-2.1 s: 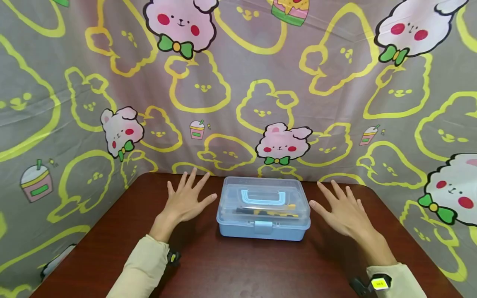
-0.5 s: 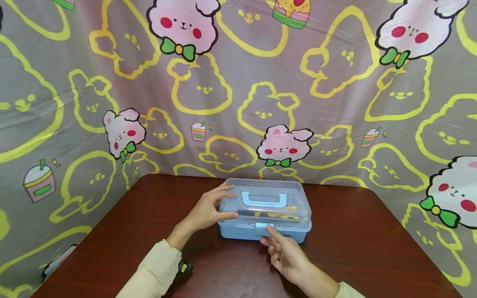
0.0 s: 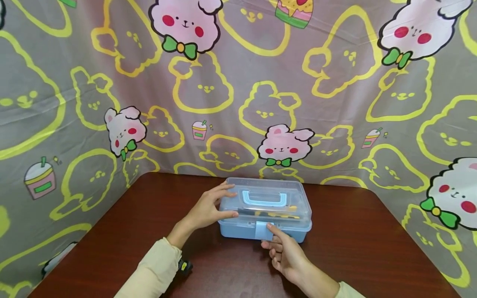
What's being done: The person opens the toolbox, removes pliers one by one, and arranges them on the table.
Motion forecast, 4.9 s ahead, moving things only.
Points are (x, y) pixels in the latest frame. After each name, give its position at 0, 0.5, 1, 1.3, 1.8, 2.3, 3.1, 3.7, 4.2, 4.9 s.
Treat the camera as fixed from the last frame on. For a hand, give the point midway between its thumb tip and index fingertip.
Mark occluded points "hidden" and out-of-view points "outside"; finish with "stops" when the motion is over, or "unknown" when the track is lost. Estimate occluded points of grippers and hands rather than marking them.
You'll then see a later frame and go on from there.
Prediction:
left hand: (237, 204) (238, 204) (231, 202) (223, 209) (224, 214) (224, 214) (224, 208) (221, 204) (223, 198) (222, 190)
right hand: (268, 232) (263, 236) (280, 241) (300, 231) (303, 223) (301, 220) (303, 212) (306, 209) (309, 204) (309, 199)

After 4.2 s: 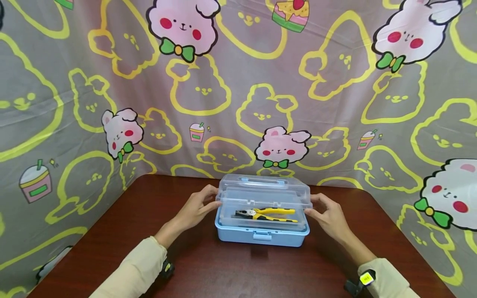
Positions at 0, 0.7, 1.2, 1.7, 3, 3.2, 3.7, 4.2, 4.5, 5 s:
left hand: (221, 199) (220, 192) (222, 183) (223, 174) (224, 167) (225, 169) (227, 171) (227, 176) (227, 178) (227, 180)
right hand: (306, 205) (306, 200) (306, 193) (306, 182) (300, 169) (299, 170) (297, 174) (295, 179) (294, 182) (293, 186)

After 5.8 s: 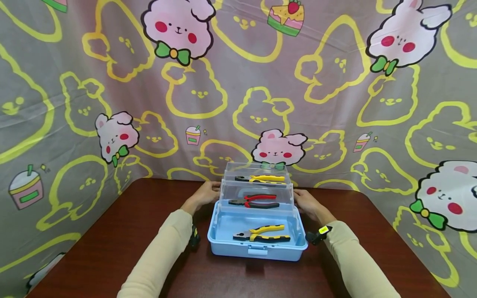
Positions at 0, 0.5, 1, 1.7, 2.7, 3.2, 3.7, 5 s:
yellow and black pliers: (259, 180) (259, 180) (259, 180) (259, 180) (258, 182) (264, 178) (296, 179) (341, 205)
left hand: (224, 188) (218, 187) (212, 189) (221, 220) stops
right hand: (288, 193) (296, 187) (301, 177) (276, 178) (265, 184) (271, 181) (302, 181) (345, 209)

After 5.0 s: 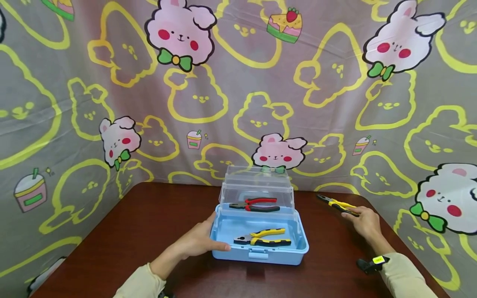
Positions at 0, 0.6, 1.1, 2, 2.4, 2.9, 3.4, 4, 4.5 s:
yellow and black pliers: (339, 205) (341, 210) (340, 210) (348, 213) stops
right hand: (346, 212) (348, 217) (348, 215) (325, 199) (314, 196) (296, 197) (281, 199) (266, 203) (261, 205)

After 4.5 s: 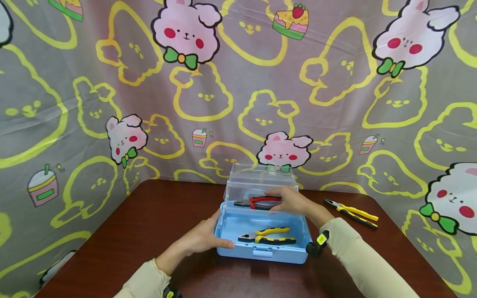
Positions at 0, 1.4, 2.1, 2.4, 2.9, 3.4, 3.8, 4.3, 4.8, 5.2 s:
red and black long-nose pliers: (259, 203) (264, 196) (280, 197) (290, 196) (303, 198) (322, 200) (334, 205) (344, 214) (346, 220) (346, 222)
right hand: (266, 204) (269, 197) (286, 198) (295, 198) (309, 199) (327, 202) (339, 209) (349, 217) (352, 224) (351, 226)

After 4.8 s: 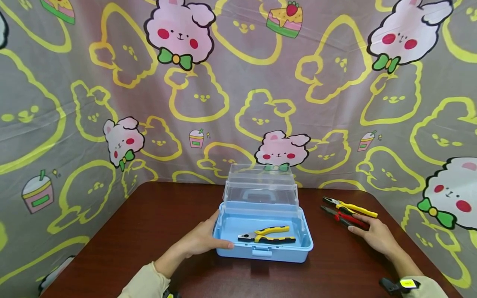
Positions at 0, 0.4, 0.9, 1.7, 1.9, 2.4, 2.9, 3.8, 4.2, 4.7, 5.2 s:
right hand: (351, 221) (350, 224) (350, 218) (318, 206) (308, 209) (287, 214) (278, 220) (266, 232) (262, 233) (266, 237) (266, 237)

